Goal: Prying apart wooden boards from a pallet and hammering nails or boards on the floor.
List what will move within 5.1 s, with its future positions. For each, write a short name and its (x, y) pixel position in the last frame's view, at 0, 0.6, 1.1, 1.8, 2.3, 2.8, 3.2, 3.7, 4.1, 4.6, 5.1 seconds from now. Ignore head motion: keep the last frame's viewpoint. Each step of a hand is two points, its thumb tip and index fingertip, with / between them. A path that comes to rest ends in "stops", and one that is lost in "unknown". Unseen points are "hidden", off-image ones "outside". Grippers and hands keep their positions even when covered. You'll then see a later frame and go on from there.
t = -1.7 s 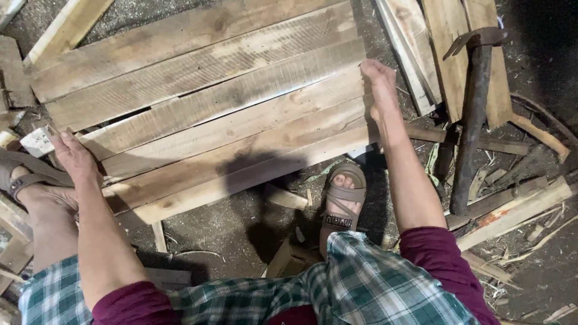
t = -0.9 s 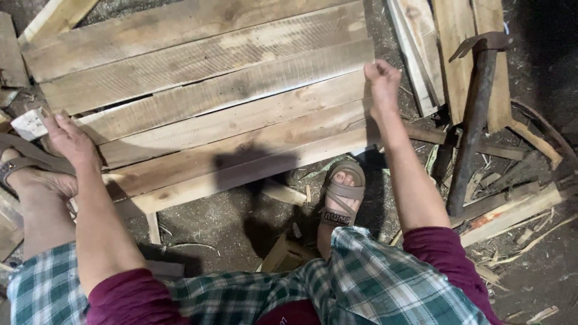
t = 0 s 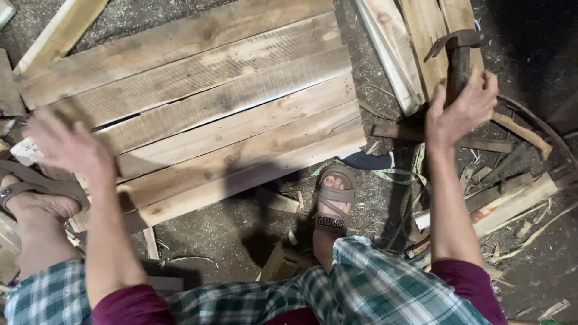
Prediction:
wooden slat panel: (203, 107) (204, 106) (193, 111) (196, 109) (190, 109) (193, 108) (195, 111) (201, 112) (199, 118) (201, 120) (195, 119)
long-handled claw hammer: (457, 95) (467, 107) (467, 107) (467, 107) (467, 107) (467, 107) (472, 94) (477, 93) (476, 93) (460, 112) (384, 132)
left hand: (76, 127)/(42, 111) (98, 116)/(74, 101) (86, 132)/(62, 119) (244, 79)/(228, 54) (242, 82)/(227, 56) (242, 83)/(228, 58) (238, 84)/(225, 58) (258, 102)/(244, 72) (261, 103)/(237, 78) (258, 104)/(243, 80) (254, 110)/(276, 87)
right hand: (437, 87)/(461, 65) (340, 45)/(345, 37) (322, 56)/(320, 48) (330, 41)/(322, 43) (320, 65)/(323, 54) (329, 93)/(337, 63) (442, 100)/(477, 77) (469, 95)/(487, 84) (469, 94)/(483, 85) (457, 111)/(466, 96) (382, 137)/(384, 122)

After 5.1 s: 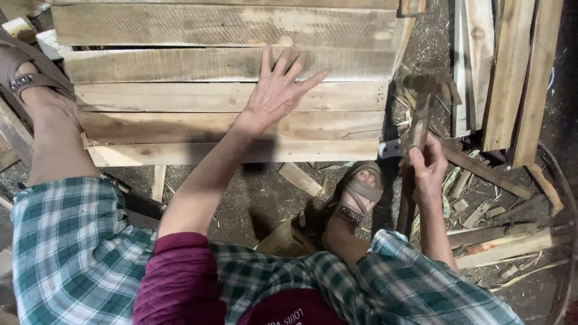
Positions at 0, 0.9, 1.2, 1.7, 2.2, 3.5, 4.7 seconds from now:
long-handled claw hammer: (415, 144) (413, 136) (412, 135) (420, 135) (420, 136) (441, 143) (441, 121)
left hand: (291, 82)/(323, 66) (269, 84)/(261, 50) (270, 84)/(262, 49) (270, 83)/(261, 48) (270, 82)/(260, 48) (107, 74)/(77, 59) (60, 65)/(66, 68)
right hand: (411, 150)/(416, 136) (417, 123)/(409, 111) (411, 124)/(407, 106) (421, 120)/(415, 103) (419, 121)/(412, 109) (437, 156)/(458, 135) (368, 87)/(382, 65)

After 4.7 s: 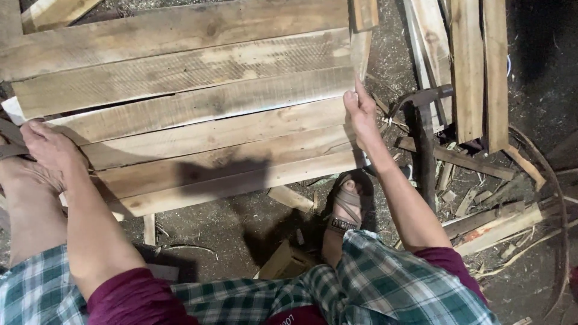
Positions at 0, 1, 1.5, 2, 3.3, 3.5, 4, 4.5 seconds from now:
wooden slat panel: (199, 104) (203, 106) (209, 110) (220, 111) (229, 106) (226, 108) (223, 104) (225, 110)
left hand: (32, 124)/(39, 124) (40, 136)/(42, 133) (46, 124)/(58, 131) (65, 138)/(85, 148) (133, 118)/(109, 100) (265, 163)/(269, 170) (310, 161)/(317, 152) (315, 171)/(320, 166)
right hand: (343, 95)/(354, 70) (341, 55)/(348, 47) (347, 55)/(356, 52) (360, 39)/(371, 37) (365, 42)/(371, 33) (362, 40)/(367, 34) (364, 37)/(371, 30) (369, 47)/(364, 54)

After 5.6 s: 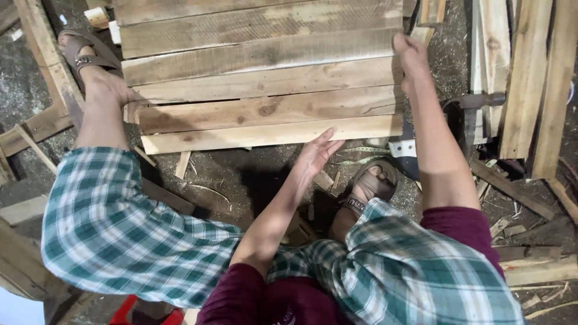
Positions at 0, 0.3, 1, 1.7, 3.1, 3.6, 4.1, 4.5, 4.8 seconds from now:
wooden slat panel: (262, 59) (253, 53) (259, 35) (256, 46) (260, 32) stops
long-handled claw hammer: (468, 140) (468, 140) (468, 140) (468, 140) (468, 140) (457, 134) (457, 122) (456, 122) (450, 122)
left hand: (330, 133)/(333, 129) (326, 118)/(328, 118) (317, 99)/(323, 102) (322, 106)/(326, 108) (317, 109)/(323, 110) (303, 124)/(314, 125) (270, 61)/(266, 39) (295, 61)/(305, 43) (302, 57)/(296, 29)
right hand: (397, 35)/(401, 34) (409, 54)/(408, 54) (387, 90)/(398, 81) (382, 98)/(388, 91) (392, 21)/(394, 22) (449, 112)/(471, 108) (441, 69)/(464, 47) (445, 118)/(466, 112) (454, 103)/(461, 95)

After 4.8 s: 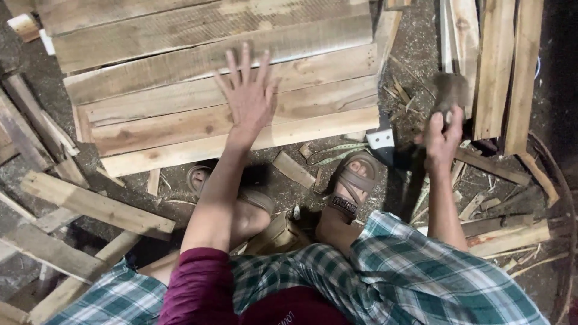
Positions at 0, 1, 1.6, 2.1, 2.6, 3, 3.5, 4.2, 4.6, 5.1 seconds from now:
long-handled claw hammer: (437, 135) (433, 103) (453, 122) stops
left hand: (277, 79)/(266, 50) (273, 78)/(266, 50) (272, 76)/(265, 50) (274, 78)/(266, 51) (151, 65)/(116, 58) (77, 95)/(64, 103) (78, 97)/(65, 106) (115, 74)/(84, 54) (273, 61)/(260, 31) (273, 61)/(266, 34)
right hand: (438, 113)/(445, 103) (430, 82)/(433, 74) (364, 61)/(364, 60) (365, 61)/(366, 62) (367, 49)/(376, 28) (366, 50)/(373, 29) (363, 50)/(374, 30) (403, 62)/(389, 57) (382, 86)/(384, 71) (375, 61)/(379, 56)

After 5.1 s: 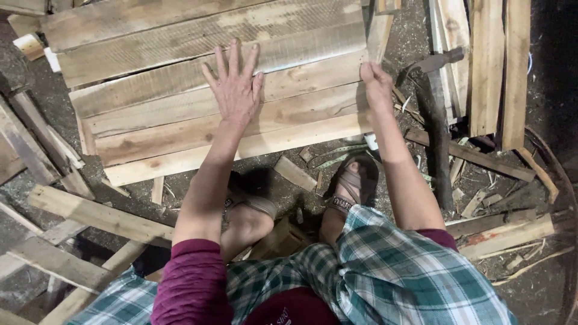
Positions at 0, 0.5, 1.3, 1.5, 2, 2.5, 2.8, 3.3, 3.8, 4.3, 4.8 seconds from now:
wooden slat panel: (219, 72) (203, 69) stops
long-handled claw hammer: (437, 122) (437, 122) (345, 109) (341, 102) (340, 94) (355, 111) (384, 138) (378, 136) (353, 123) (339, 127) (424, 127)
left hand: (262, 70)/(254, 44) (260, 68)/(253, 42) (257, 66)/(253, 40) (257, 66)/(254, 39) (255, 66)/(253, 39) (253, 62)/(250, 33) (309, 93)/(310, 61) (307, 91)/(309, 63) (282, 77)/(275, 50) (281, 76)/(275, 49) (284, 72)/(278, 50)
right hand: (360, 66)/(364, 62) (419, 78)/(438, 63) (338, 95)/(343, 86) (334, 87)/(337, 84) (335, 81)/(336, 80) (353, 98)/(351, 93) (390, 121)/(386, 126) (379, 117)/(374, 121) (349, 115)/(352, 104) (330, 115)/(335, 108) (418, 116)/(422, 113)

